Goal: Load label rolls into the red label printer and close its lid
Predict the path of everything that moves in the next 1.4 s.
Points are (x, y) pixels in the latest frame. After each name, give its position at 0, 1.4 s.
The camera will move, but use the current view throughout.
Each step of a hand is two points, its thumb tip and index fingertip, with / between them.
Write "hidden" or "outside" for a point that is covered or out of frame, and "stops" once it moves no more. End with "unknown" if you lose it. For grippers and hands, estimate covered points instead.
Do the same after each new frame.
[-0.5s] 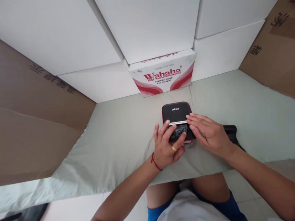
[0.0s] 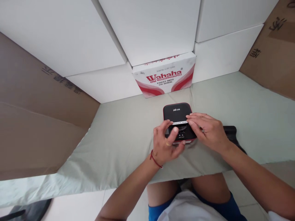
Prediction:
left hand: (182, 140)/(177, 128) (168, 130)/(162, 111)
right hand: (191, 123)/(186, 121) (184, 129)/(185, 135)

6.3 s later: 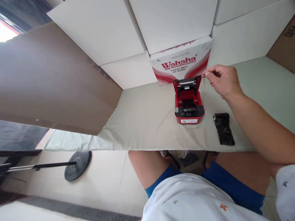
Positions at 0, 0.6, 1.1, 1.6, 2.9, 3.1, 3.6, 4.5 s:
right hand: (204, 73)/(201, 76) (195, 78)/(190, 75) (197, 83)/(189, 80) (198, 102)/(192, 99) (192, 122)/(186, 112) (192, 122)/(186, 115) (191, 120)/(185, 116) (185, 103)/(184, 103)

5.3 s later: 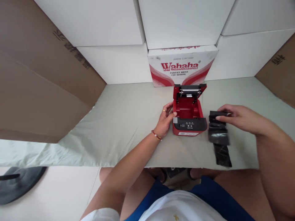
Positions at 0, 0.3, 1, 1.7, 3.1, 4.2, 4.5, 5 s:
black label roll with white core: (218, 119) (205, 141) stops
black label roll with white core: (222, 152) (222, 152) (220, 126) (187, 114) hidden hidden hidden hidden
left hand: (176, 111)/(173, 103) (175, 112)/(173, 103) (169, 107)/(170, 107) (185, 129)/(188, 122) (190, 135)/(199, 129) (179, 119)/(176, 103) (178, 120)/(173, 95) (177, 120)/(172, 97)
right hand: (214, 116)/(217, 115) (221, 122)/(219, 122) (226, 130)/(217, 118) (185, 109)/(181, 106) (202, 115)/(193, 113) (192, 126)/(190, 118) (197, 140)/(193, 129) (200, 140)/(192, 129)

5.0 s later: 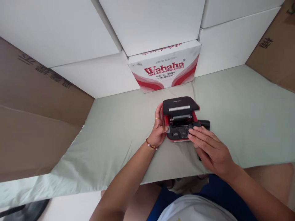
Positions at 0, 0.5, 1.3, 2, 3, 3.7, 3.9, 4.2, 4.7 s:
black label roll with white core: (204, 125) (204, 125) (204, 125) hidden (175, 121) (180, 122) hidden hidden hidden
black label roll with white core: hidden (179, 123) (224, 133) (221, 142) stops
left hand: (170, 129)/(162, 104) (166, 123)/(168, 109) (165, 116)/(165, 109) (165, 117)/(164, 110) (182, 141)/(187, 135) (184, 141)/(191, 137) (184, 140)/(190, 138) (158, 125)/(155, 108) (162, 123)/(158, 106)
right hand: (197, 146)/(187, 138) (184, 112)/(181, 113) (225, 126)/(221, 122) unknown

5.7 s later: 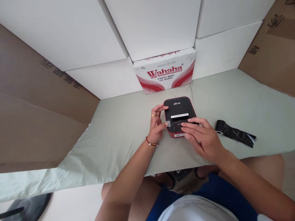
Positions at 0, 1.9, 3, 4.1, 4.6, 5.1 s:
red label printer with black lid: (180, 116) (180, 114) (177, 111) (179, 110) (179, 113) (180, 113)
black label roll with white core: hidden (212, 126) (205, 130) stops
black label roll with white core: (223, 128) (223, 128) (189, 113) (178, 113) hidden hidden
left hand: (169, 123)/(162, 106) (168, 115)/(167, 105) (160, 118)/(158, 110) (184, 134)/(191, 125) (185, 134)/(191, 128) (186, 134)/(188, 125)
right hand: (186, 135)/(178, 130) (209, 122)/(206, 120) (192, 116)/(186, 112) (187, 87)/(186, 80) (198, 111)/(188, 112) (197, 113)/(188, 115)

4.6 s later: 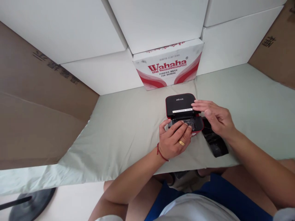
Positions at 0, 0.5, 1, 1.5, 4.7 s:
black label roll with white core: (212, 134) (212, 134) (212, 134) (212, 134) (217, 117)
left hand: (188, 135)/(196, 130) (189, 135)/(192, 126) (168, 123)/(157, 105) (171, 112)/(164, 98) (170, 114)/(168, 104)
right hand: (205, 111)/(192, 112) (203, 113)/(192, 115) (196, 131)/(187, 125) (197, 129)/(189, 126) (218, 118)/(213, 109)

